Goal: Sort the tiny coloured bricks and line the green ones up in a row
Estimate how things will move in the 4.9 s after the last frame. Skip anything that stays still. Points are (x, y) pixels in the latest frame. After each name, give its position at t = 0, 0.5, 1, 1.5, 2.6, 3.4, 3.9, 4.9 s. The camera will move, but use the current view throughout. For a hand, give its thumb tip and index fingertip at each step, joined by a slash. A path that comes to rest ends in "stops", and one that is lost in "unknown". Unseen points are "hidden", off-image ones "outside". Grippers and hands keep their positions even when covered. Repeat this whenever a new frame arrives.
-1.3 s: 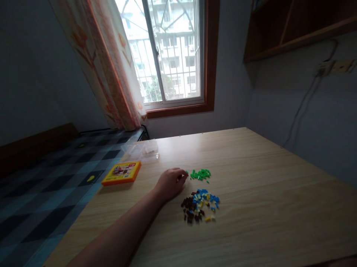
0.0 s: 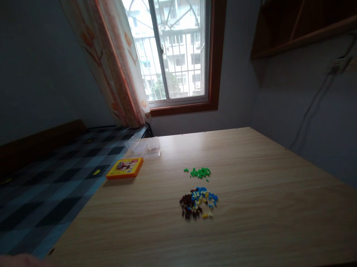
tiny green brick: hidden hidden hidden hidden (189, 165) (182, 166) (179, 158) hidden
tiny green brick: hidden hidden hidden hidden hidden (196, 170) (195, 165) (183, 150)

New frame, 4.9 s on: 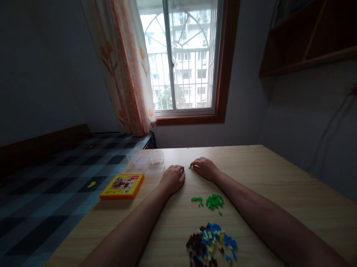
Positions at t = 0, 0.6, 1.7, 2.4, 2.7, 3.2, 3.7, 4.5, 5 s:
right hand: (194, 167)/(191, 167) (193, 170)/(187, 170) (190, 171)/(184, 169) stops

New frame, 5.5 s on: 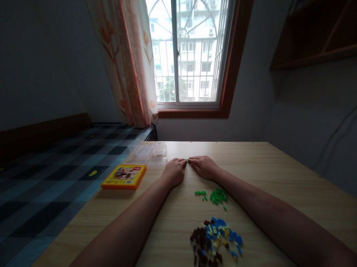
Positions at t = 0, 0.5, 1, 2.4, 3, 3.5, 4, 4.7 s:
left hand: (184, 166)/(189, 163) (184, 166)/(189, 163) (184, 167)/(189, 162) (179, 163)/(185, 159) (178, 169)/(185, 169) (182, 174)/(186, 175) (189, 172)/(188, 177) (197, 185)/(187, 183)
right hand: (192, 164)/(186, 161) (192, 164)/(186, 161) (192, 164)/(186, 161) (204, 158)/(198, 155) (210, 160)/(207, 158) (208, 158)/(205, 156) (204, 183)/(198, 168) (203, 192)/(201, 187)

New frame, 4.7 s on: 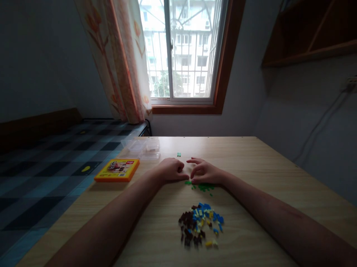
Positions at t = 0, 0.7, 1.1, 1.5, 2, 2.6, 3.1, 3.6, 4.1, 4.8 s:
tiny green brick: (191, 181) (193, 173) (192, 171) (192, 171) (191, 171) (189, 168) (188, 169) hidden hidden hidden
left hand: (187, 177)/(178, 175) (189, 178)/(178, 178) (187, 176)/(178, 178) (186, 175)/(178, 176) (189, 171)/(192, 171) (187, 169)/(189, 169) (186, 168)/(189, 169) (187, 168)/(190, 165) stops
right hand: (192, 183)/(191, 179) (193, 172)/(192, 173) (193, 171)/(191, 171) (196, 169)/(192, 166) (200, 181)/(197, 179) (196, 176)/(194, 175) (197, 176)/(195, 176) (200, 172)/(195, 172) (203, 176)/(198, 176) (198, 185)/(203, 178)

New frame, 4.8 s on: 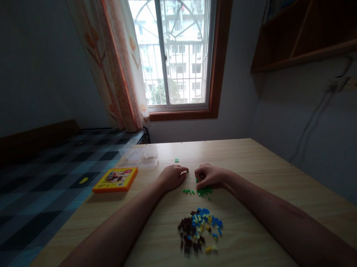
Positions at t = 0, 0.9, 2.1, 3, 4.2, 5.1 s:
tiny green brick: (197, 188) (195, 179) (192, 179) stops
left hand: (185, 174)/(189, 171) (184, 174)/(189, 172) (184, 174)/(188, 171) (191, 178)/(193, 177) (190, 179)/(192, 178) (186, 172)/(184, 176)
right hand: (197, 190)/(202, 183) (197, 177)/(193, 176) (193, 175)/(188, 173) (197, 167)/(192, 166) (197, 169)/(193, 168) (196, 169)/(189, 167)

